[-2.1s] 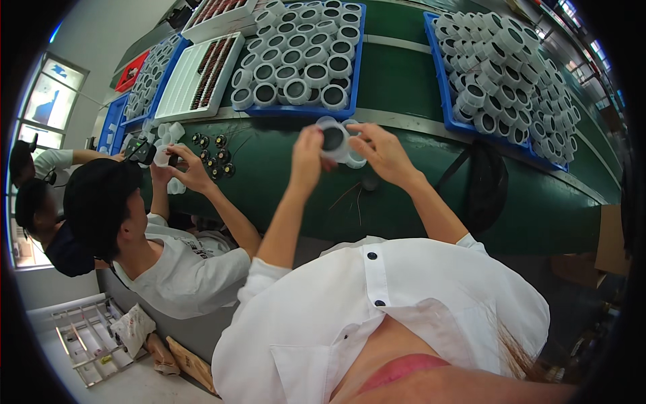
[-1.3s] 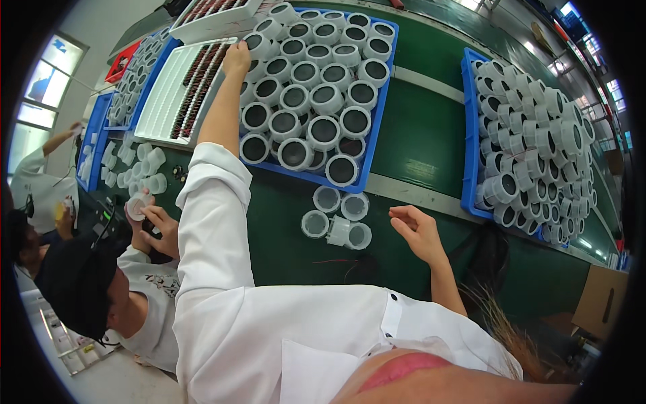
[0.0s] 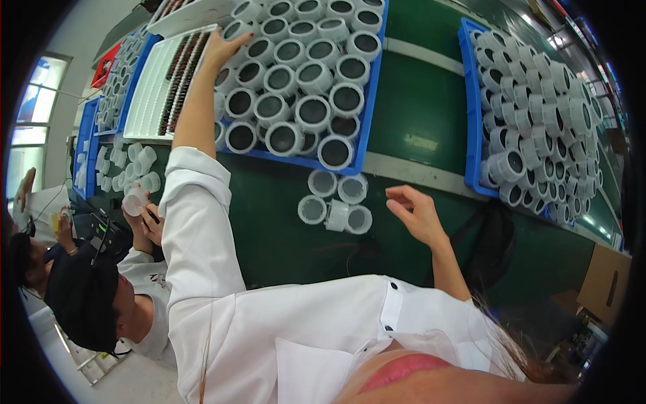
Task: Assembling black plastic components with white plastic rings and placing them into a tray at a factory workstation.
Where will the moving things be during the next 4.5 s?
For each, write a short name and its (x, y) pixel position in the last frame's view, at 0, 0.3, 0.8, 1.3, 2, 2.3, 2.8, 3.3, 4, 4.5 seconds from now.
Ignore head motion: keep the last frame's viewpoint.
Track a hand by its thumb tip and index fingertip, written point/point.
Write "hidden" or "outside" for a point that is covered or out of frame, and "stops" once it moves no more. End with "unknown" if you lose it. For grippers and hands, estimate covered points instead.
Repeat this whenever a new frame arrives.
white plastic ring: (312, 210) (312, 210) (312, 210) (312, 210) (312, 210) (312, 210) (312, 210) (309, 229) (336, 249) (347, 278)
black disc with wires: (366, 250) (366, 250) (372, 240) (383, 237) (411, 258) (409, 292) (414, 284) (418, 282) (406, 342) (389, 359)
left hand: (253, 36)/(222, 29) (197, 33)/(179, 26) (310, 247)/(307, 237) (354, 255)/(351, 240) (367, 258)/(364, 245) (361, 262)/(366, 257) (305, 212)/(287, 186) (325, 240)/(298, 198) (348, 264)/(324, 239) (355, 287)/(328, 267)
right hand: (390, 203)/(390, 191) (380, 201)/(381, 193) (366, 244)/(374, 224) (377, 240)/(387, 222) (401, 261)/(413, 239) (410, 282)/(400, 265) (431, 266)/(395, 251) (437, 261)/(407, 249) (418, 321)/(401, 300) (397, 349)/(387, 309)

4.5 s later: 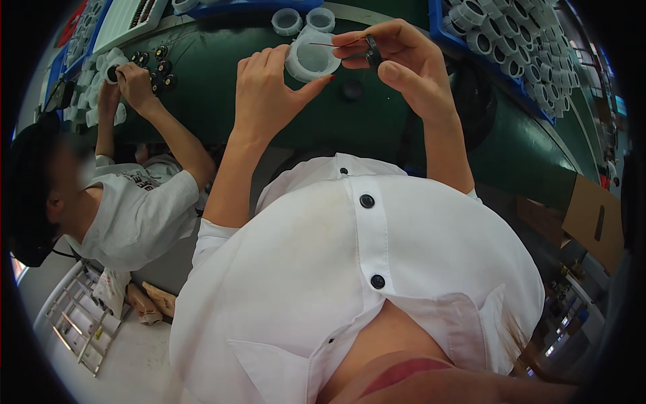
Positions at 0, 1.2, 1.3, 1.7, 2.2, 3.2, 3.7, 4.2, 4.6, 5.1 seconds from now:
white plastic ring: (313, 57) (316, 59) (313, 59) (324, 52) (320, 53) (305, 49) outside outside outside hidden
black disc with wires: (374, 55) (334, 57) (332, 57) (329, 48) (320, 51) (305, 50) outside outside outside hidden
left hand: (323, 78)/(291, 50) (325, 81)/(299, 51) (330, 84)/(306, 53) (299, 56)/(314, 41) (298, 50)/(314, 42) (284, 45)/(293, 43) (264, 100)/(249, 86) (271, 111)/(256, 97) (270, 115)/(257, 99) (262, 103)/(253, 90)
right hand: (384, 67)/(359, 34) (318, 76)/(338, 39) (317, 76)/(337, 38) (319, 70)/(343, 42) (339, 49)/(342, 36) (305, 73)/(313, 24) outside outside outside outside

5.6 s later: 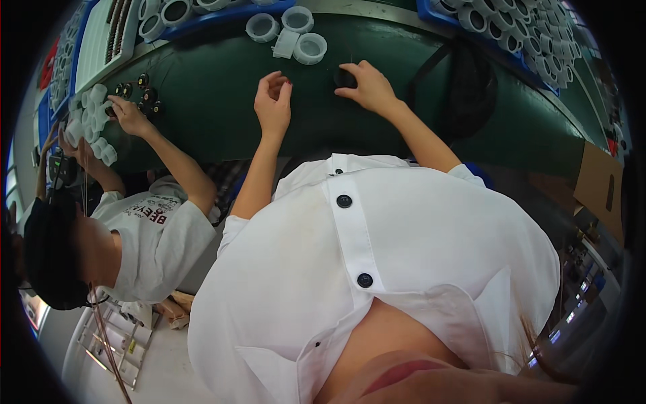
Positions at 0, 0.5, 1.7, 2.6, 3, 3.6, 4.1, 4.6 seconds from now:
white plastic ring: (286, 43) (286, 43) (271, 63) (292, 64) (299, 60) (302, 66) (311, 72) (310, 76)
black disc with wires: (345, 79) (327, 81) (385, 28) (400, 87) (389, 86) (378, 87) (328, 72) (320, 80)
left hand: (289, 83)/(280, 73) (307, 77)/(321, 73) (280, 72)/(262, 50) (310, 85)/(282, 40) (318, 85)/(283, 36) (321, 93)/(288, 40) (328, 98)/(302, 50) (326, 101)/(303, 48)
right hand: (341, 93)/(346, 66) (338, 78)/(330, 61) (388, 36)/(368, 23) (390, 128)/(366, 44) (385, 121)/(367, 43) (373, 116)/(358, 45) (333, 95)/(333, 60) (330, 97)/(331, 70)

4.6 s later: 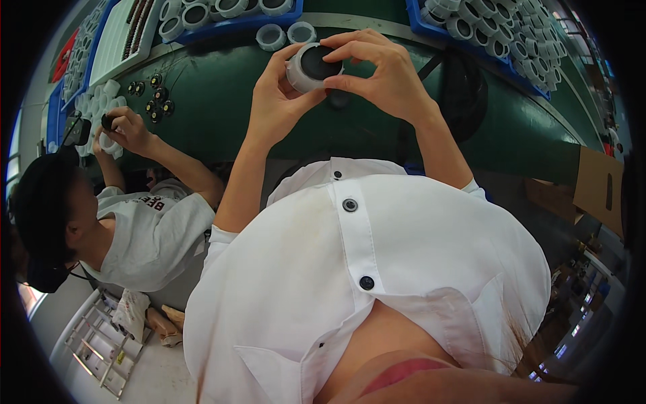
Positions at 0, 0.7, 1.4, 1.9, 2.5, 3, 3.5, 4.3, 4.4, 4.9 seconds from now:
white plastic ring: (313, 69) (309, 55) (282, 53) outside outside hidden hidden hidden hidden hidden
black disc with wires: (321, 63) (309, 53) (282, 53) outside hidden hidden hidden hidden hidden hidden
black disc with wires: (339, 99) (339, 99) (339, 99) (339, 99) (339, 99) (339, 99) (335, 71) (357, 80) (363, 68) (378, 40)
left hand: (326, 91)/(307, 45) (301, 62)/(295, 38) (278, 62)/(270, 41) (263, 100)/(247, 88) (264, 101)/(249, 89) (261, 99)/(252, 86) (315, 80)/(316, 70) (311, 95)/(321, 98) (318, 90)/(327, 94) (320, 76)/(297, 47)
right hand: (330, 84)/(331, 61) (332, 60)/(327, 31) (292, 64)/(291, 27) outside outside (343, 82)/(350, 74) (327, 67)/(339, 70) (354, 95)/(347, 76) (360, 74)/(350, 67) (382, 40)/(366, 38)

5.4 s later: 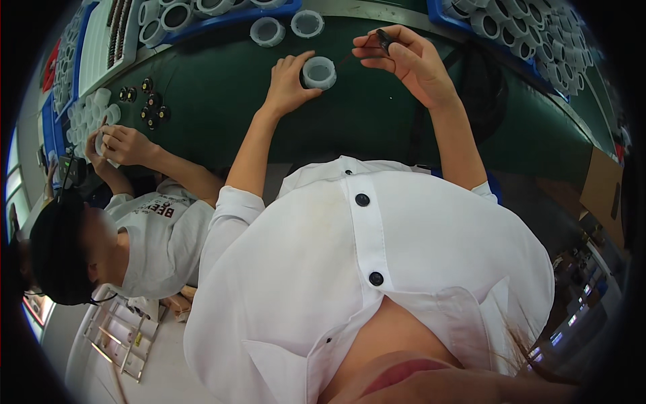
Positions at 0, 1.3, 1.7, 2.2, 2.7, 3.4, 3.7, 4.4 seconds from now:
white plastic ring: (319, 74) (305, 89) (311, 87) (308, 86) (319, 95) (319, 93) (310, 94) (305, 79)
black disc with wires: (386, 42) (372, 140) (361, 161) (337, 100) (326, 99) (320, 98) (310, 98) (306, 84)
left hand: (311, 94)/(311, 54) (332, 101)/(291, 62) (325, 100)/(296, 60) (327, 99)/(299, 58) (315, 130)/(303, 61) (297, 96)/(300, 65) (289, 95)/(291, 65) (292, 84)/(287, 58)
right hand: (390, 44)/(372, 35) (365, 151)/(349, 85) (360, 182)/(337, 121) (319, 131)/(332, 69) (312, 117)/(324, 64) (312, 124)/(312, 72) (331, 106)/(325, 53) (324, 68)/(318, 50)

